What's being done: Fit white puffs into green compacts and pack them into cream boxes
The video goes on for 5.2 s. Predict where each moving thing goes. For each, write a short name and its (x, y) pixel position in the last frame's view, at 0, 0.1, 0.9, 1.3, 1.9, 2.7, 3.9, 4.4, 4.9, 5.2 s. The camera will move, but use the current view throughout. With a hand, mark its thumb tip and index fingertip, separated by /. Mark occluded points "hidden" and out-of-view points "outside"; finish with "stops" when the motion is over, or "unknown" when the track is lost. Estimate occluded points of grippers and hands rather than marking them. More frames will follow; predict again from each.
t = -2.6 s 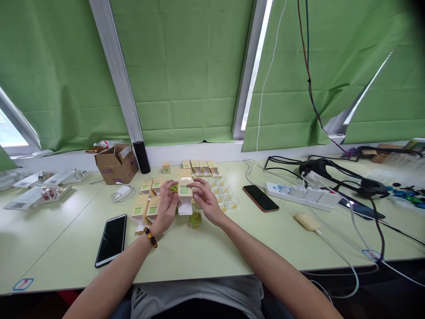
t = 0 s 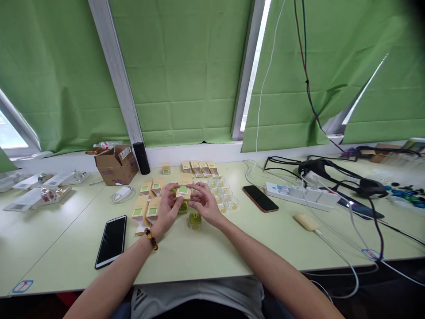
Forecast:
cream box with green label: (184, 191) (185, 190) (185, 190) (183, 187) (174, 187) (189, 216) (191, 216) (191, 216) (192, 220) (192, 220)
green compact with clear cover: (195, 221) (195, 221) (195, 221) (195, 221) (195, 221) (204, 216) (207, 194) (198, 194) (192, 202) (194, 206)
left hand: (182, 197)/(179, 187) (183, 198)/(181, 188) (183, 198)/(181, 192) (181, 197)/(172, 182) (175, 191)/(166, 176) (181, 217)/(190, 199) (185, 209)/(191, 214) (183, 209)/(195, 204) (181, 213)/(193, 196) (182, 214)/(193, 194)
right hand: (188, 202)/(188, 186) (188, 201)/(188, 186) (189, 197)/(187, 189) (189, 200)/(187, 187) (192, 206)/(187, 194) (205, 221)/(202, 211) (206, 197)/(205, 188) (202, 199)/(199, 187) (196, 209)/(191, 195) (196, 213)/(195, 204)

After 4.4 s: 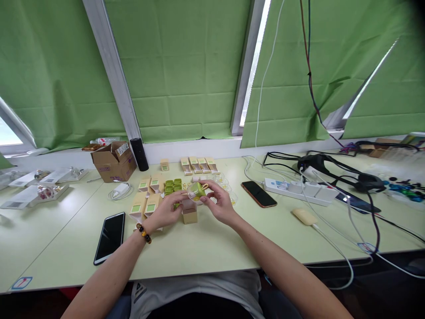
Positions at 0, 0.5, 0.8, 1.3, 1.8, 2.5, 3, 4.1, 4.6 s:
green compact with clear cover: (197, 191) (190, 199) (192, 202) (191, 207) (189, 210) (190, 213) (190, 213) hidden hidden
left hand: (181, 206)/(194, 201) (180, 209)/(191, 192) (180, 211)/(192, 190) (184, 210)/(191, 188) (182, 211)/(192, 188) (181, 212)/(192, 188) (183, 208)/(188, 190) (182, 209)/(185, 207) (183, 214)/(183, 213)
right hand: (201, 195)/(198, 184) (194, 205)/(190, 192) (195, 209)/(194, 201) (194, 203)/(194, 206) (193, 205)/(192, 207) (199, 196)/(197, 196) (196, 203)/(197, 192) (194, 211)/(195, 209) (195, 214)/(195, 213)

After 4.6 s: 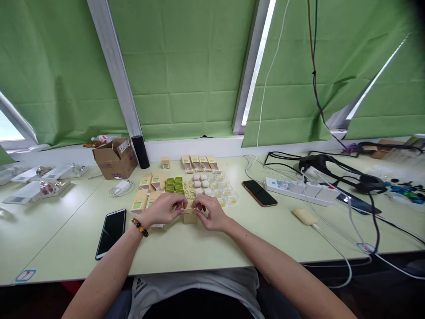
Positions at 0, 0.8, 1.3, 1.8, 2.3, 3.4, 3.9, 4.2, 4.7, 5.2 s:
cream box with green label: (190, 214) (190, 213) (190, 213) (190, 213) (189, 212) (192, 208) (189, 189) (174, 163) (169, 168) (168, 168)
left hand: (183, 211)/(183, 211) (180, 209)/(184, 213) (176, 206)/(186, 210) (174, 204)/(179, 209) (175, 204)/(185, 202) (192, 215)/(196, 197) (191, 195)/(197, 181) (173, 164)/(176, 155) (168, 170)/(171, 163) (166, 175)/(168, 174)
right hand: (196, 212)/(195, 211) (198, 210)/(197, 215) (198, 215)/(196, 213) (204, 206)/(209, 206) (195, 217)/(207, 217) (210, 206)/(209, 209) (207, 202)/(209, 206) (201, 202)/(206, 205) (196, 206)/(200, 207) (193, 208)/(197, 208)

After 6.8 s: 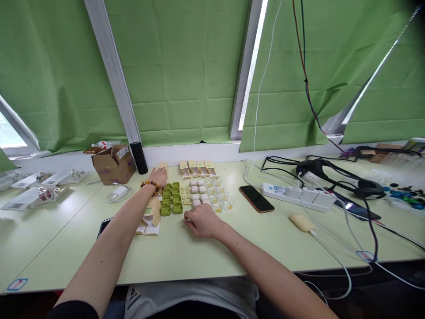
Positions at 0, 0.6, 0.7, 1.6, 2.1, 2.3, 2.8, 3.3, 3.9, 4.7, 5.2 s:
green compact shell: (177, 209) (177, 209) (177, 209) (181, 203) (182, 197) (183, 198) (184, 196) (186, 197) (169, 191) (173, 191) (174, 191)
left hand: (166, 183)/(168, 176) (167, 178)/(173, 172) (167, 186)/(174, 182) (169, 192)/(173, 188) (178, 202)/(185, 190) (178, 201)/(185, 191) (177, 193)/(184, 200) (184, 204)/(182, 189) (171, 189)/(172, 180) (168, 187)/(174, 184) (169, 187)/(175, 185)
right hand: (188, 223)/(190, 223) (188, 224)/(192, 226) (188, 225)/(190, 226) (192, 211)/(189, 214) (190, 206)/(186, 203) (189, 205)/(186, 201) (189, 196)/(190, 200) (191, 192)/(196, 201) (192, 200)/(190, 202) (196, 208)/(190, 209) (192, 202)/(181, 196)

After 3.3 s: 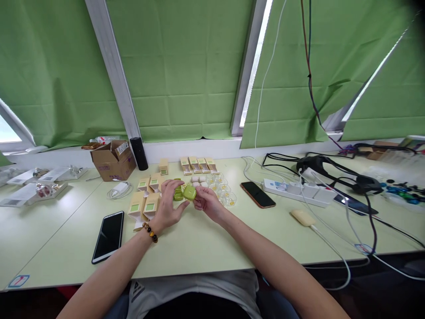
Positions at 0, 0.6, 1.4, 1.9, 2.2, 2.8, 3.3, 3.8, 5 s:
green compact shell: (189, 192) (172, 187) (175, 186) (177, 187) (178, 188) (176, 186) (179, 187) (182, 188) (190, 195)
small pale yellow plastic piece: hidden hidden hidden (186, 189) (190, 187) (195, 187) (197, 186) (193, 187) (192, 195)
left hand: (187, 200)/(185, 185) (174, 185)/(175, 176) (170, 182)/(176, 180) (172, 183)/(178, 181) (174, 184)/(180, 182) (171, 183)/(178, 181) (174, 182)/(179, 180) (179, 188)/(182, 180) (187, 195)/(193, 189)
right hand: (195, 188)/(199, 196) (194, 196)/(193, 198) (198, 204)/(192, 205) (195, 198)/(184, 192) (193, 197)/(187, 193) (199, 184)/(198, 183) (202, 181)/(202, 188) (195, 188)/(195, 186) (194, 194)/(191, 196)

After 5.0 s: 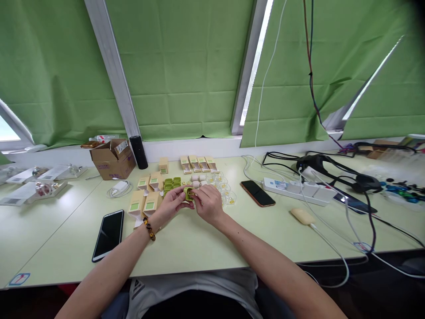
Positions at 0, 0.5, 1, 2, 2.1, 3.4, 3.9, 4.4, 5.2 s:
left hand: (186, 194)/(192, 188) (188, 197)/(193, 190) (184, 191)/(189, 186) (186, 192)/(185, 193) (185, 191)/(184, 194) (186, 196)/(187, 185) (185, 197)/(187, 186) (186, 197)/(188, 185) (184, 197)/(183, 180)
right hand: (194, 193)/(191, 194) (193, 195)/(190, 199) (192, 196)/(190, 192) (189, 198)/(190, 186) (189, 198)/(190, 187) (190, 198)/(188, 192) (190, 198)/(184, 192) (190, 198)/(186, 195) (192, 193)/(197, 182)

